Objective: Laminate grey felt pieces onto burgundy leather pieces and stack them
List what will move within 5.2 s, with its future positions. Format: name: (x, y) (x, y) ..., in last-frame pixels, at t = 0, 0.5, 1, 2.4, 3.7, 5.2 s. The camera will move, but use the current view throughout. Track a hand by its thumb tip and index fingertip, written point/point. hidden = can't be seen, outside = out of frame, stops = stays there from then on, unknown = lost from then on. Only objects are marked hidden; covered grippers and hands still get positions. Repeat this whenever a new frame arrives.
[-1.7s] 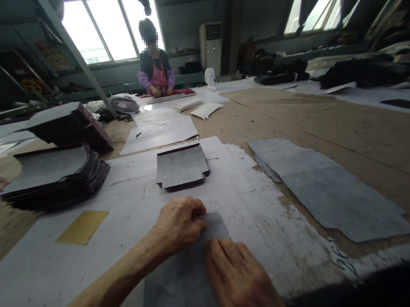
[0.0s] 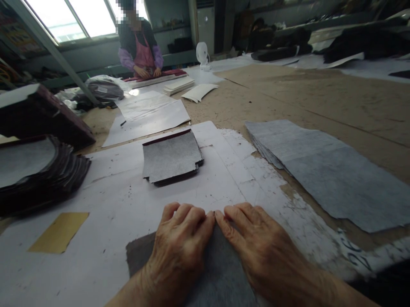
grey felt-backed burgundy panel: (202, 275) (198, 276) (195, 275) (170, 283) (172, 277) (183, 262)
left hand: (206, 223)/(217, 218) (178, 232)/(194, 223) (179, 235)/(195, 226) (151, 244)/(170, 232) (119, 304)/(138, 277) unknown
right hand: (239, 231)/(215, 219) (236, 233)/(213, 222) (237, 213)/(220, 212) (180, 248)/(169, 240) (162, 246)/(138, 243) (199, 253)/(199, 257)

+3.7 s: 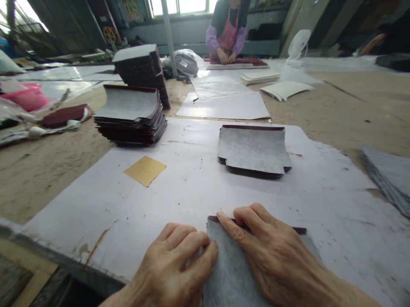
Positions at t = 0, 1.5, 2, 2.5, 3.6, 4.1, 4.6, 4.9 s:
grey felt-backed burgundy panel: (247, 271) (278, 273) (305, 257) (353, 228) (262, 151) stops
right hand: (246, 237)/(218, 218) (305, 275)/(300, 278) unknown

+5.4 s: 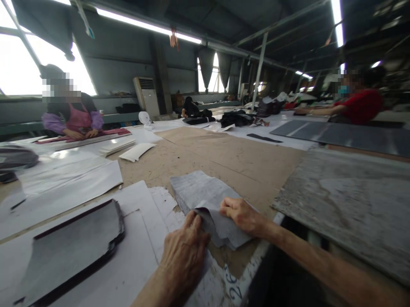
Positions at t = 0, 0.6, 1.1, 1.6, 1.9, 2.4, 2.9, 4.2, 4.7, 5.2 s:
grey felt-backed burgundy panel: (224, 213) (318, 174) outside outside outside outside outside outside outside outside
left hand: (202, 233)/(205, 222) (203, 232)/(203, 223) outside outside outside outside outside/(122, 306) outside outside outside
right hand: (219, 206)/(222, 211) (307, 149)/(295, 155) outside outside outside outside outside outside outside (145, 269)/(132, 277)

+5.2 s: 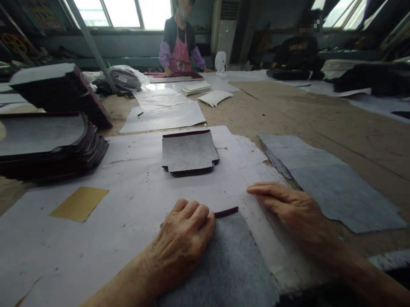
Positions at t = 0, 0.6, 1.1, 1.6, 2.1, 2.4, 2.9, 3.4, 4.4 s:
grey felt-backed burgundy panel: (217, 264) (204, 267) (199, 265) (198, 266) (197, 264) (195, 260) (194, 260) (187, 259) (188, 256)
left hand: (209, 226)/(218, 218) (181, 226)/(199, 218) (184, 229)/(196, 220) (159, 227)/(182, 220) (165, 233)/(182, 225) (147, 234)/(168, 224) (151, 259)/(168, 246) (155, 275)/(171, 255) (155, 277)/(169, 253)
right hand: (261, 196)/(246, 195) (236, 225)/(217, 216) (222, 226)/(208, 212) (207, 232)/(191, 221) (193, 232)/(185, 234) (190, 232)/(177, 228) (192, 228)/(169, 225) (191, 226)/(163, 224) (192, 228)/(162, 228)

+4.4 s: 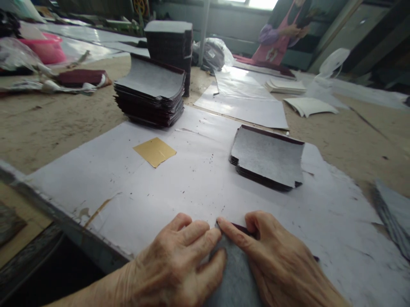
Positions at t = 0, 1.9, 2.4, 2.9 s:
grey felt-backed burgundy panel: (253, 277) hidden (288, 212) (268, 165)

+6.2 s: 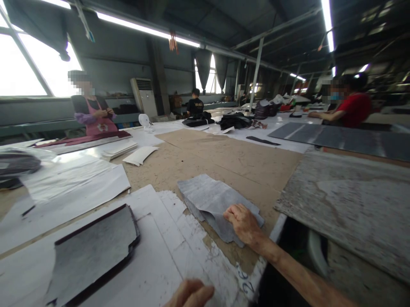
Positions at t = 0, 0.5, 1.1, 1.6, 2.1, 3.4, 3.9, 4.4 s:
grey felt-backed burgundy panel: (227, 210) (226, 210) (229, 211) hidden hidden outside outside outside

